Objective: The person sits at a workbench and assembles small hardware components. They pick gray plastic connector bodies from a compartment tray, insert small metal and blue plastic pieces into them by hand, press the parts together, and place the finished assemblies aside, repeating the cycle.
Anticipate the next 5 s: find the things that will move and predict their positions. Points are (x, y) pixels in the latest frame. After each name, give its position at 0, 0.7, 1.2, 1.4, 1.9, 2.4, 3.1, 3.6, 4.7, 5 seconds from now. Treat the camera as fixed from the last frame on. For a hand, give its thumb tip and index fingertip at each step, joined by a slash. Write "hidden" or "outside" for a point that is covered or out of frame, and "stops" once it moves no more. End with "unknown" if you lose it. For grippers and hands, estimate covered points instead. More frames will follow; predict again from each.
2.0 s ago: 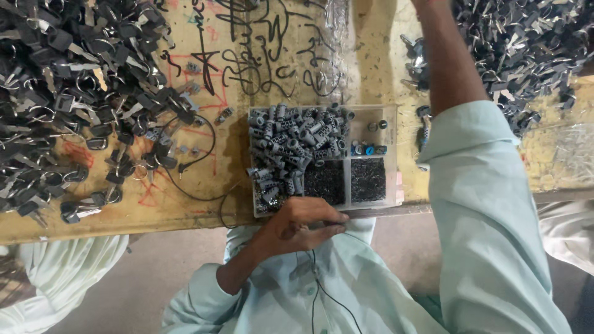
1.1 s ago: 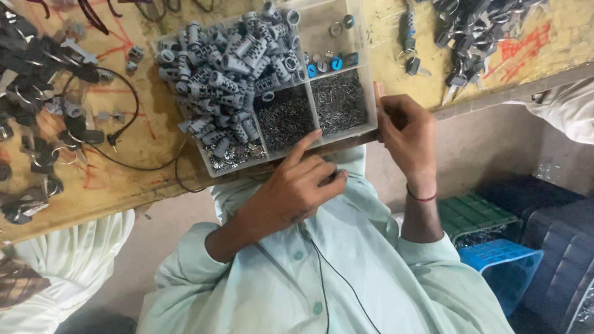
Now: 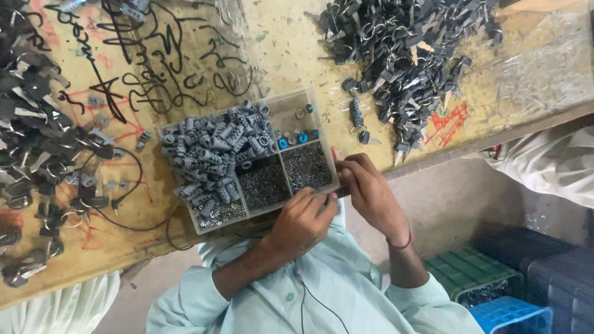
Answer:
left hand: (327, 214)/(333, 198) (321, 216)/(326, 204) (317, 215)/(324, 203) (317, 215)/(324, 204) (319, 214)/(323, 204) (320, 243)/(332, 231) (329, 251)/(332, 247) (331, 248)/(333, 246) (274, 220)/(278, 211) (274, 215)/(276, 208)
right hand: (345, 171)/(337, 164) (331, 170)/(337, 165) (332, 171)/(336, 166) (332, 170)/(336, 165) (331, 170)/(341, 161) (332, 166)/(341, 162) (334, 167)/(339, 160) (334, 165)/(343, 159) (313, 166)/(312, 163) (308, 130)/(308, 127)

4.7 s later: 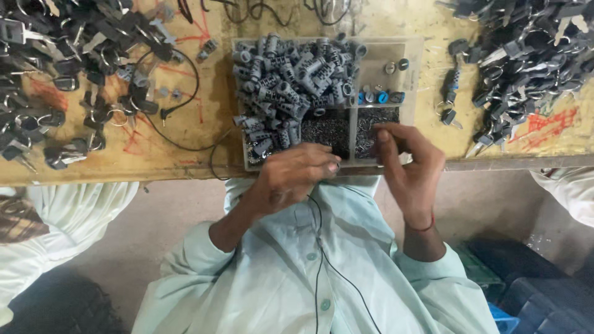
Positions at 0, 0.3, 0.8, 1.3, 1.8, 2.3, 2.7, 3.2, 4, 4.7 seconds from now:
gray and blue lock cylinder with black keys: (450, 96) (450, 96) (450, 96) (450, 96) (450, 96) (450, 96) (450, 96) (452, 105) (338, 166) hidden
small blue lock cap: (390, 68) (390, 68) (380, 101) (371, 132) (362, 160) (355, 168) (349, 173) (351, 181) hidden hidden
gray slotted plastic cylinder: (334, 163) (336, 166) (341, 165) (345, 164) (349, 162) (345, 168) hidden hidden hidden hidden
left hand: (321, 178)/(332, 171) (323, 173)/(332, 168) (323, 173)/(334, 167) (325, 174)/(335, 168) (341, 179)/(342, 174) (338, 181)/(338, 177) (337, 182)/(344, 166) (341, 180)/(351, 168) (333, 175)/(335, 159) (270, 167)/(264, 163)
right hand: (380, 133)/(379, 128) (389, 89)/(391, 87) (401, 66)/(407, 67) (406, 72)/(413, 72) (370, 165)/(366, 153) (359, 171)/(360, 161) (344, 180)/(337, 142) (439, 122)/(453, 118) (335, 185)/(349, 162) (340, 162)/(342, 153)

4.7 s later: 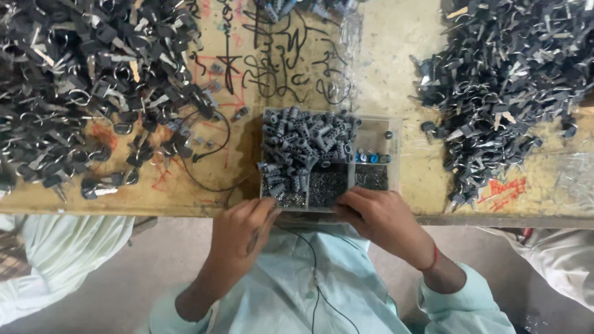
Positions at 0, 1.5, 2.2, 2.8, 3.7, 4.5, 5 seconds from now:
left hand: (280, 212)/(275, 208) (276, 214)/(272, 208) (267, 216)/(275, 202) (314, 207)/(316, 199) (317, 220)/(319, 213) (316, 221)/(319, 218) (323, 222)/(324, 220)
right hand: (340, 211)/(342, 203) (325, 200)/(333, 191) (321, 202)/(325, 195) (328, 204)/(325, 205) (332, 218)/(329, 218) (354, 204)/(356, 198) (368, 199)/(370, 192)

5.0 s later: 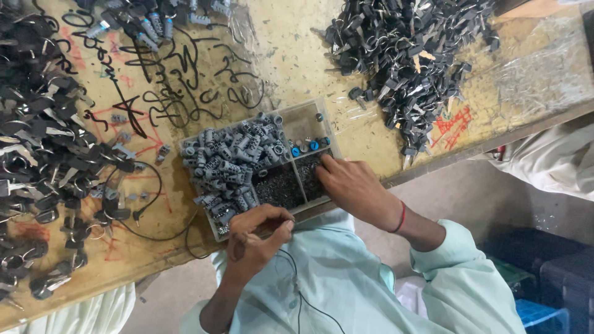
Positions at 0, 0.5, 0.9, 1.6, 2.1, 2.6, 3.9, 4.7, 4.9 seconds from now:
gray slotted plastic cylinder: hidden hidden hidden hidden (306, 228) (298, 236) (295, 217) hidden hidden
left hand: (288, 224)/(288, 221) (296, 221)/(294, 218) (295, 219)/(293, 215) (299, 225)/(299, 219) (302, 227)/(303, 220) (300, 234)/(302, 226) (285, 236)/(288, 235) (286, 232)/(282, 233) (299, 233)/(293, 222)
right hand: (328, 182)/(326, 175) (321, 186)/(324, 177) (324, 179)/(324, 172) (333, 176)/(328, 171) (316, 229)/(319, 222) (311, 229)/(308, 220) (306, 222)/(291, 210) (314, 228)/(294, 225) (303, 233)/(298, 218)

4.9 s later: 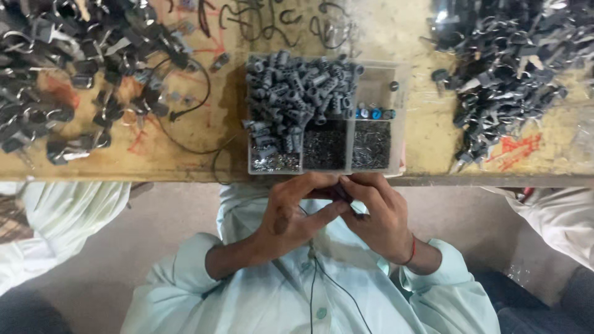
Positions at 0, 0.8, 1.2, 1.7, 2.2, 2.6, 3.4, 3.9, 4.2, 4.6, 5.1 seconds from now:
small blue lock cap: (363, 113) (363, 113) (363, 113) (363, 113) (363, 113) (363, 113) (381, 100) (393, 90) (397, 118) (352, 176) (354, 169)
gray slotted plastic cylinder: hidden hidden (318, 139) (318, 139) (318, 139) (344, 134) hidden hidden hidden hidden hidden
left hand: (332, 195)/(331, 182) (348, 231)/(355, 221) (344, 239)/(351, 233) (334, 236)/(342, 229) (344, 239)/(361, 233) (331, 238)/(340, 231) (341, 193)/(341, 187) (338, 192)/(341, 184) (332, 192)/(341, 184) (332, 189)/(340, 181) (339, 185)/(337, 185)
right hand: (335, 197)/(339, 180) (429, 196)/(434, 199) (518, 249)/(531, 255) (590, 220)/(580, 215) (378, 165)/(378, 156) (342, 141)/(350, 130) (372, 107)/(373, 104) (401, 94)/(397, 83) (398, 121)/(398, 108) (361, 186)/(354, 169) (361, 167)/(365, 167)

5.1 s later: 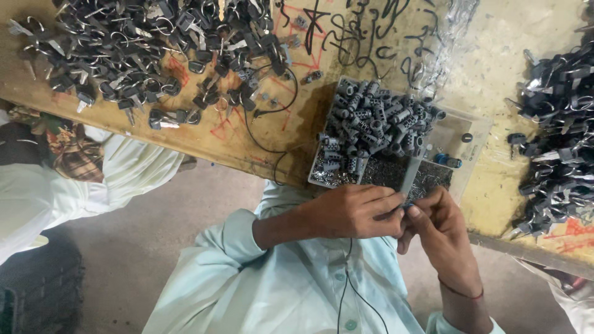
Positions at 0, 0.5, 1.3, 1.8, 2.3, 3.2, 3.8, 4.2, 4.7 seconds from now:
gray and blue lock cylinder with black keys: hidden hidden hidden hidden (548, 215) (492, 178) stops
small blue lock cap: (407, 208) (396, 229) (398, 220) (389, 228) hidden hidden hidden hidden hidden
left hand: (390, 219)/(388, 219) (387, 234)/(402, 217) (381, 219)/(404, 207) (377, 233)/(393, 215) (379, 228)/(385, 195) (342, 179)/(346, 167) (354, 189)/(349, 177) (380, 195)/(388, 180) (388, 204)/(392, 198)
right hand: (412, 208)/(416, 210) (439, 210)/(437, 188) (410, 216)/(420, 203) (411, 232)/(425, 209) (499, 212)/(528, 187) (400, 178)/(402, 171) (397, 175)/(402, 169) (403, 199)/(401, 195) (401, 208)/(396, 207)

